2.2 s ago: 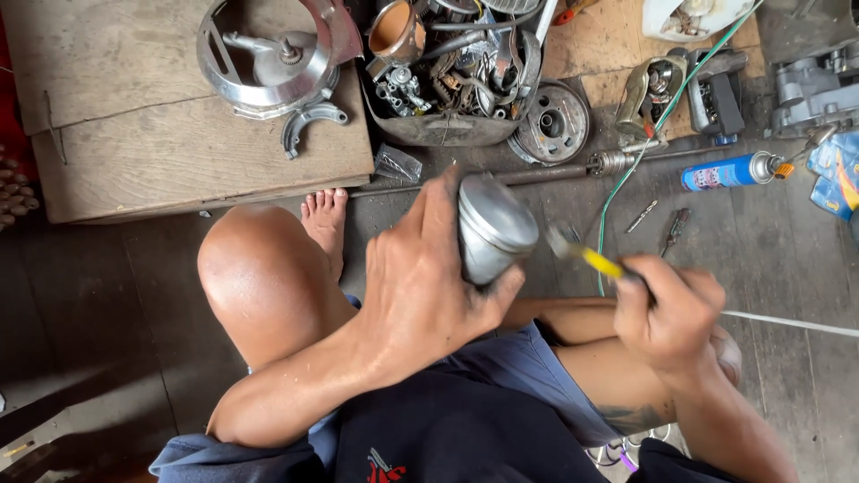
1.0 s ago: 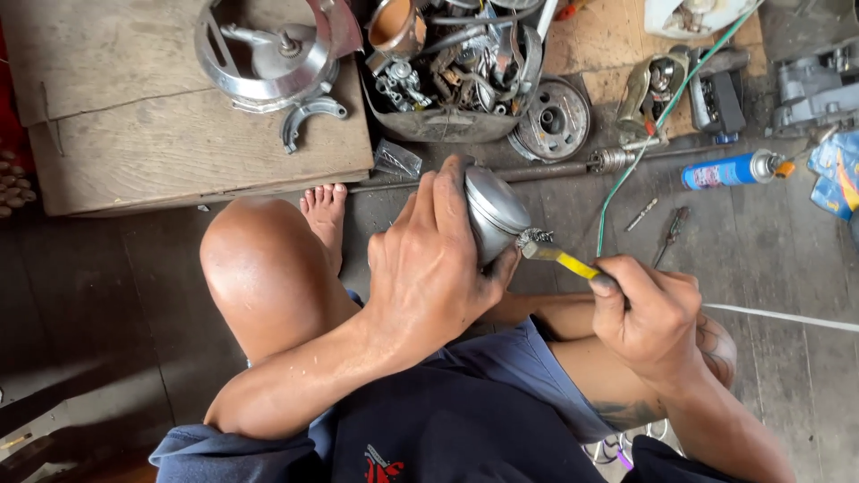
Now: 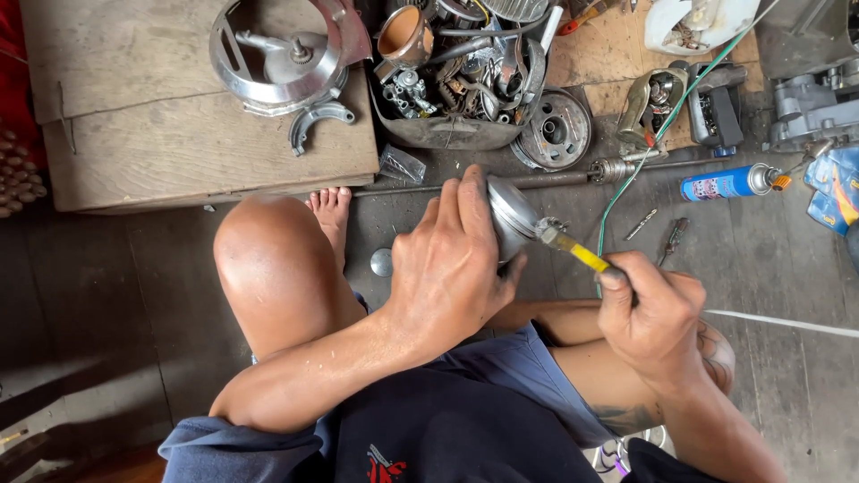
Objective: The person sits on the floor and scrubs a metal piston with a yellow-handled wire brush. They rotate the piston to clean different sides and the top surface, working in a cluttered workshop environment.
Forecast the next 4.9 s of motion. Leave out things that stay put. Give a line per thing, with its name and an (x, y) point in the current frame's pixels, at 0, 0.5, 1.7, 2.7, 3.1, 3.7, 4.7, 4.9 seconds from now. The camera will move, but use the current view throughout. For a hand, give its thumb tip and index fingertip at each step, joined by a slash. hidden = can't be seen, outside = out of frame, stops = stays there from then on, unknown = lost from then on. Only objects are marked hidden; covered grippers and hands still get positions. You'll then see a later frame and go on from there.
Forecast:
silver metal piston: (507, 220) (517, 225) (525, 222) (544, 235) (544, 230) (532, 228) (533, 231) (537, 235)
yellow-handled wire brush: (591, 259) (611, 266) (609, 274) (624, 276) (619, 270) (617, 262) (624, 266) (654, 260)
left hand: (519, 256)/(471, 168) (548, 262)/(505, 207) (531, 276)/(505, 160) (546, 250)/(524, 177) (530, 259)/(526, 171) (544, 271)/(505, 166) (550, 275)/(510, 170) (557, 276)/(512, 171)
right hand: (611, 275)/(606, 273) (647, 255)/(591, 292) (624, 290)/(630, 278) (641, 292)/(650, 282) (636, 286)/(649, 287) (632, 274)/(643, 279) (631, 284)/(647, 278) (666, 280)/(684, 270)

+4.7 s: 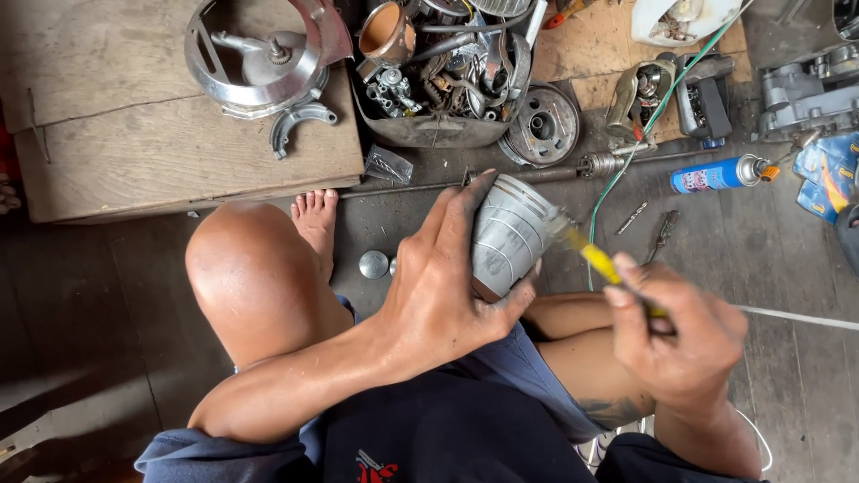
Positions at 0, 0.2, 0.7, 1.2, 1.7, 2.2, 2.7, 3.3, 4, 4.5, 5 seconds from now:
silver metal piston: (510, 235) (512, 240) (491, 218) (493, 222) (495, 212) (491, 208) (508, 228) (522, 234) (527, 232) (532, 239) (533, 242)
yellow-handled wire brush: (605, 266) (636, 259) (598, 268) (600, 268) (652, 267) (594, 269) (605, 280) (582, 305) (569, 316) (625, 287) (568, 330)
left hand: (528, 279)/(484, 171) (534, 281)/(484, 173) (527, 246)/(501, 234) (530, 242)/(500, 234) (521, 228)/(512, 225) (506, 215)/(501, 236) (528, 243)/(528, 242) (515, 236)/(528, 259) (516, 223)/(523, 263) (518, 239)/(542, 218) (502, 213)/(492, 266)
right hand: (614, 284)/(628, 278) (648, 279)/(666, 268) (613, 284)/(623, 278) (617, 287)/(626, 280) (668, 288)/(684, 282) (615, 288)/(617, 283) (620, 295)/(637, 297) (623, 314)/(630, 310) (593, 329)/(603, 333) (644, 301)/(661, 313) (593, 342)/(594, 333)

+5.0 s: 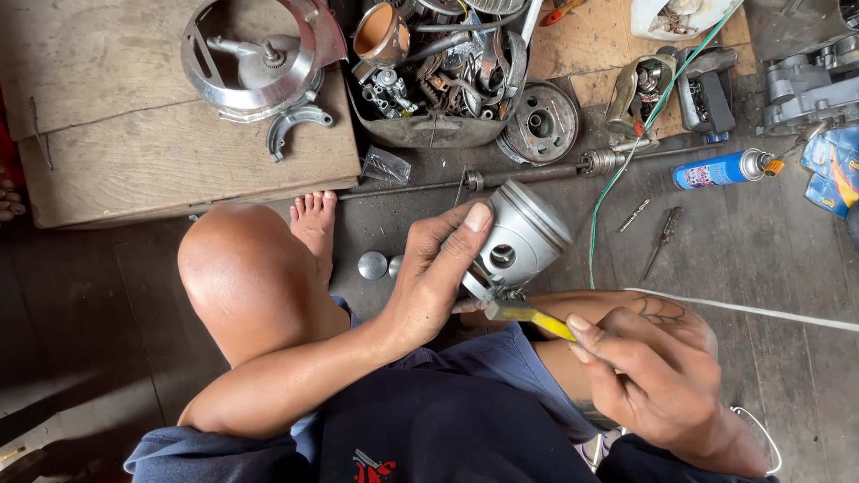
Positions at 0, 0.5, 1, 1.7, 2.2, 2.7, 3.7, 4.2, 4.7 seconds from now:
silver metal piston: (515, 239) (507, 236) (509, 245) (507, 243) (520, 244) (512, 255) (514, 261) stops
yellow-handled wire brush: (557, 327) (595, 295) (561, 318) (566, 316) (604, 295) (564, 334) (573, 339) (586, 321) (574, 337)
left hand: (483, 211)/(476, 264) (490, 228)/(510, 193) (476, 198)/(488, 261) (472, 186)/(507, 257) (513, 222)/(520, 264) (499, 220)/(510, 290) (492, 213)/(535, 280) (497, 208)/(544, 291) (496, 213)/(531, 291)
right hand: (583, 340)/(584, 331) (625, 313)/(627, 301) (601, 328)/(584, 337) (595, 327)/(594, 327) (625, 313)/(638, 308) (599, 353)/(592, 347) (614, 373)/(596, 348) (621, 338)/(609, 345) (619, 369)/(599, 351)

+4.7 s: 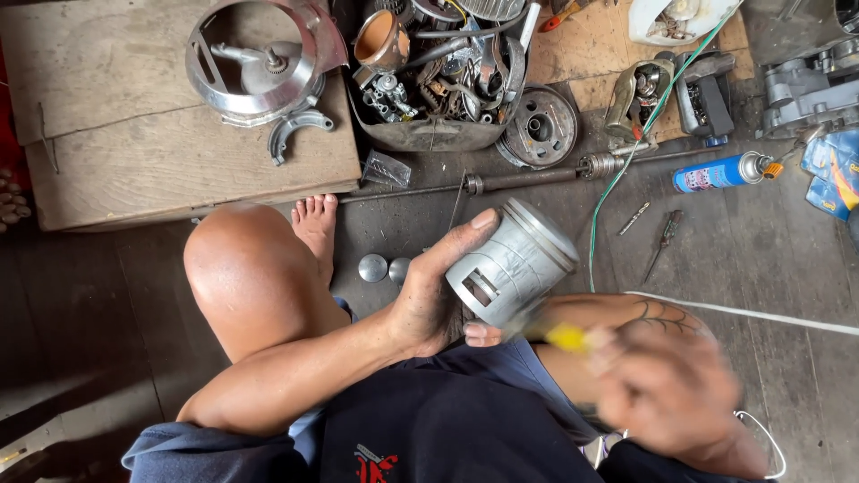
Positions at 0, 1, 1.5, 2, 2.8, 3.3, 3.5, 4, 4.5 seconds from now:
silver metal piston: (511, 262) (515, 266) (510, 265) (507, 260) (509, 258) (513, 258) (518, 258) (525, 245) (519, 256)
yellow-handled wire brush: (572, 338) (587, 330) (569, 336) (611, 306) (606, 310) (560, 345) (557, 347) (620, 304) (613, 308)
left hand: (492, 214)/(527, 291) (492, 237)/(477, 288) (485, 238)/(489, 274) (485, 245)/(504, 254) (475, 242)/(501, 234) (476, 242)/(499, 243) (485, 244)/(510, 231) (498, 246)/(521, 212) (528, 320)/(500, 201)
right hand: (616, 370)/(596, 353) (617, 354)/(613, 350) (601, 355)/(596, 351) (633, 319)/(645, 326) (631, 331)/(639, 314) (582, 349)/(590, 344) (578, 352)/(586, 351) (637, 321)/(653, 320) (641, 321)/(645, 322)

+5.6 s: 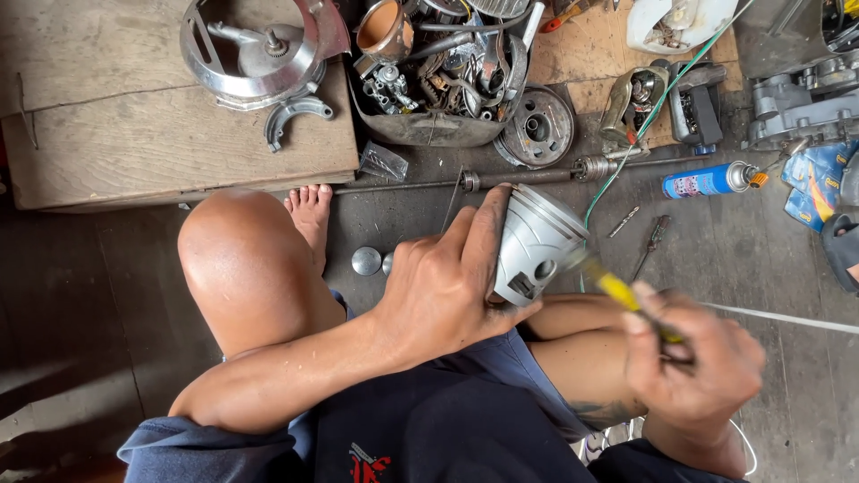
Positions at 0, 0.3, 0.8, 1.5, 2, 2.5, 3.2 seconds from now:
silver metal piston: (534, 244) (539, 241) (540, 239) (544, 228) (550, 228) (548, 230) (572, 239)
yellow-handled wire brush: (620, 293) (588, 317) (624, 281) (576, 314) (626, 272) (584, 301) (602, 295)
left hand: (539, 301)/(496, 188) (545, 285)/(505, 179) (544, 293)/(504, 192) (488, 240)/(514, 193) (483, 238)/(524, 189) (479, 241)/(520, 193) (543, 302)/(541, 201)
right hand: (636, 310)/(656, 310) (601, 332)/(617, 328) (642, 299)/(629, 279) (599, 331)/(607, 335) (646, 289)/(654, 283) (615, 323)/(609, 323) (629, 305)/(629, 319)

